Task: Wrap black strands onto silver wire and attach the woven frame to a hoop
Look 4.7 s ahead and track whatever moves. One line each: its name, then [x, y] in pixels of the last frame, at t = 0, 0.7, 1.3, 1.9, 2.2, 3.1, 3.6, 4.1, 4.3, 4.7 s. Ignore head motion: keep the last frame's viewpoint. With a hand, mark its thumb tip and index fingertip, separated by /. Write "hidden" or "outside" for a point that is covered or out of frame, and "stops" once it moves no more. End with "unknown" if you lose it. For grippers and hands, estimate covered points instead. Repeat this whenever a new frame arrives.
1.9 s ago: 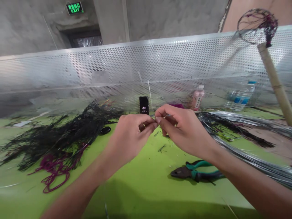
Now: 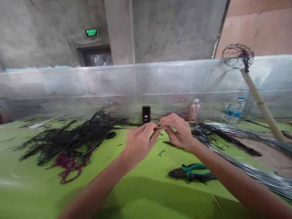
silver wire hoop: [153, 127] [151, 125] [148, 145] [153, 143] [152, 146] [151, 143] [151, 142] stops
thin silver wire piece: [160, 125] [157, 125] [170, 168] [173, 170] [178, 170] [179, 165] [180, 164] [182, 164] [180, 165] [175, 162]
left hand: [161, 130]/[158, 131] [151, 129]/[151, 132] [158, 159]/[160, 157] [159, 155]/[162, 154] [154, 160]/[158, 152] [150, 153]/[151, 153] [148, 147]/[148, 147] [143, 147]/[148, 144] [140, 149]/[146, 144] [143, 147]/[148, 147]
right hand: [162, 129]/[160, 129] [164, 120]/[161, 127] [162, 154]/[166, 165] [162, 159]/[165, 163] [164, 156]/[168, 163] [168, 153]/[170, 156] [170, 150]/[173, 154] [172, 151]/[175, 154] [170, 153]/[173, 155] [165, 147]/[166, 149]

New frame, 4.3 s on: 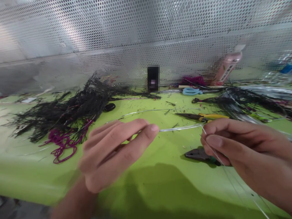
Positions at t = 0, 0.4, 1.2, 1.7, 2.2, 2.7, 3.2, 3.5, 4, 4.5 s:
silver wire hoop: [160, 120] [161, 118] [187, 112] [210, 69] [203, 82] [199, 86] [174, 123] [190, 142] [181, 139] [171, 135]
thin silver wire piece: [224, 164] [221, 165] [254, 180] hidden hidden hidden hidden hidden hidden [266, 101]
left hand: [142, 134]/[153, 128] [148, 131]/[157, 133] [164, 120]/[173, 118] [189, 66]/[198, 67] [188, 68]/[201, 63] [191, 71]/[202, 67] [163, 111]/[202, 110] unknown
right hand: [201, 141]/[204, 143] [195, 131]/[194, 134] [209, 130]/[212, 139] unknown

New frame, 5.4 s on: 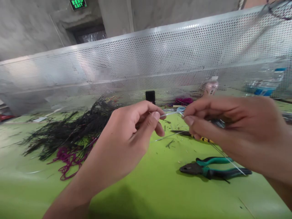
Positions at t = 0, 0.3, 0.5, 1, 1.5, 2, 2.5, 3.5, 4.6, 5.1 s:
silver wire hoop: [167, 125] [169, 124] [170, 123] [171, 121] [174, 118] [171, 115] [171, 114] [172, 121] [174, 129] [171, 126]
thin silver wire piece: [210, 141] [202, 146] [200, 150] [206, 149] [206, 155] [206, 152] [198, 152] [184, 108] [174, 116] [177, 114]
left hand: [160, 117]/[167, 123] [160, 119]/[166, 126] [166, 117]/[167, 115] [166, 114]/[170, 116] [169, 117]/[173, 122] [169, 119]/[176, 120] [170, 117]/[173, 122] [169, 116]/[169, 119] [170, 129]/[171, 137] [167, 121]/[168, 129]
right hand: [186, 118]/[186, 125] [183, 122]/[181, 128] [183, 125]/[180, 132] [185, 123]/[183, 127] [182, 126]/[181, 130] [177, 121]/[181, 132] [174, 124]/[174, 131] [187, 112]/[182, 116] [176, 120]/[177, 119] [183, 119]/[180, 127]

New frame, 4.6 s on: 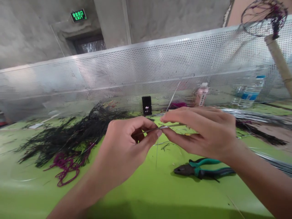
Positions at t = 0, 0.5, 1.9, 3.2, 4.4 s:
silver wire hoop: [162, 133] [159, 130] [158, 132] [156, 132] [160, 132]
left hand: [159, 133]/[159, 139] [156, 126]/[157, 132] [159, 126]/[159, 135] [150, 123]/[158, 123] [160, 120]/[163, 125]
right hand: [164, 125]/[164, 124] [168, 124]/[167, 130] [163, 123]/[159, 127] [165, 122]/[162, 126] [168, 119]/[164, 121]

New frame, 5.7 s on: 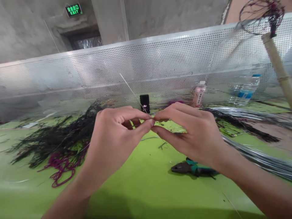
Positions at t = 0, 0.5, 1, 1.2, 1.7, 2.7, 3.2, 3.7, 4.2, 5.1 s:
silver wire hoop: [153, 129] [155, 123] [155, 124] [154, 124] [153, 133] [155, 135] [154, 135] [150, 133] [152, 143] [144, 145]
thin silver wire piece: [151, 117] [155, 121] [155, 116] [152, 116] [147, 118] [153, 125] [151, 122] [150, 116] [152, 139] [152, 156]
left hand: [153, 122]/[155, 125] [156, 121]/[155, 128] [156, 124]/[154, 132] [155, 123]/[152, 132] [149, 123]/[148, 132] [154, 130]/[152, 138] [153, 126]/[155, 134] [152, 122]/[152, 132] [146, 147]/[149, 153] [145, 163]/[147, 175]
right hand: [155, 125]/[155, 123] [156, 125]/[155, 130] [153, 127]/[158, 133] [155, 125]/[158, 134] [151, 131]/[150, 133] [153, 137]/[166, 143] [154, 138]/[167, 147] [153, 131]/[160, 137] [155, 151]/[151, 154] [153, 155]/[151, 164]

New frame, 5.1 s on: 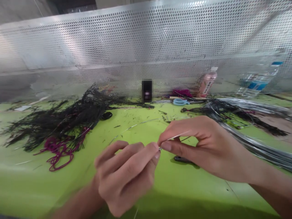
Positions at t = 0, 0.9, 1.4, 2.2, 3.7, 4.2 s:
silver wire hoop: [151, 134] [154, 129] [151, 122] [143, 129] [167, 116] [166, 115]
thin silver wire piece: [160, 147] [159, 127] [157, 117] [151, 120] [173, 107] [172, 111]
left hand: [151, 154]/[153, 167] [156, 137]/[158, 145] [150, 126]/[162, 128] [147, 141]/[164, 147] [166, 111]/[167, 117] [168, 117]/[170, 116]
right hand: [161, 146]/[160, 156] [155, 127]/[159, 136] [152, 117]/[157, 129] [148, 120]/[155, 133] [167, 96]/[175, 114] [160, 108]/[177, 124]

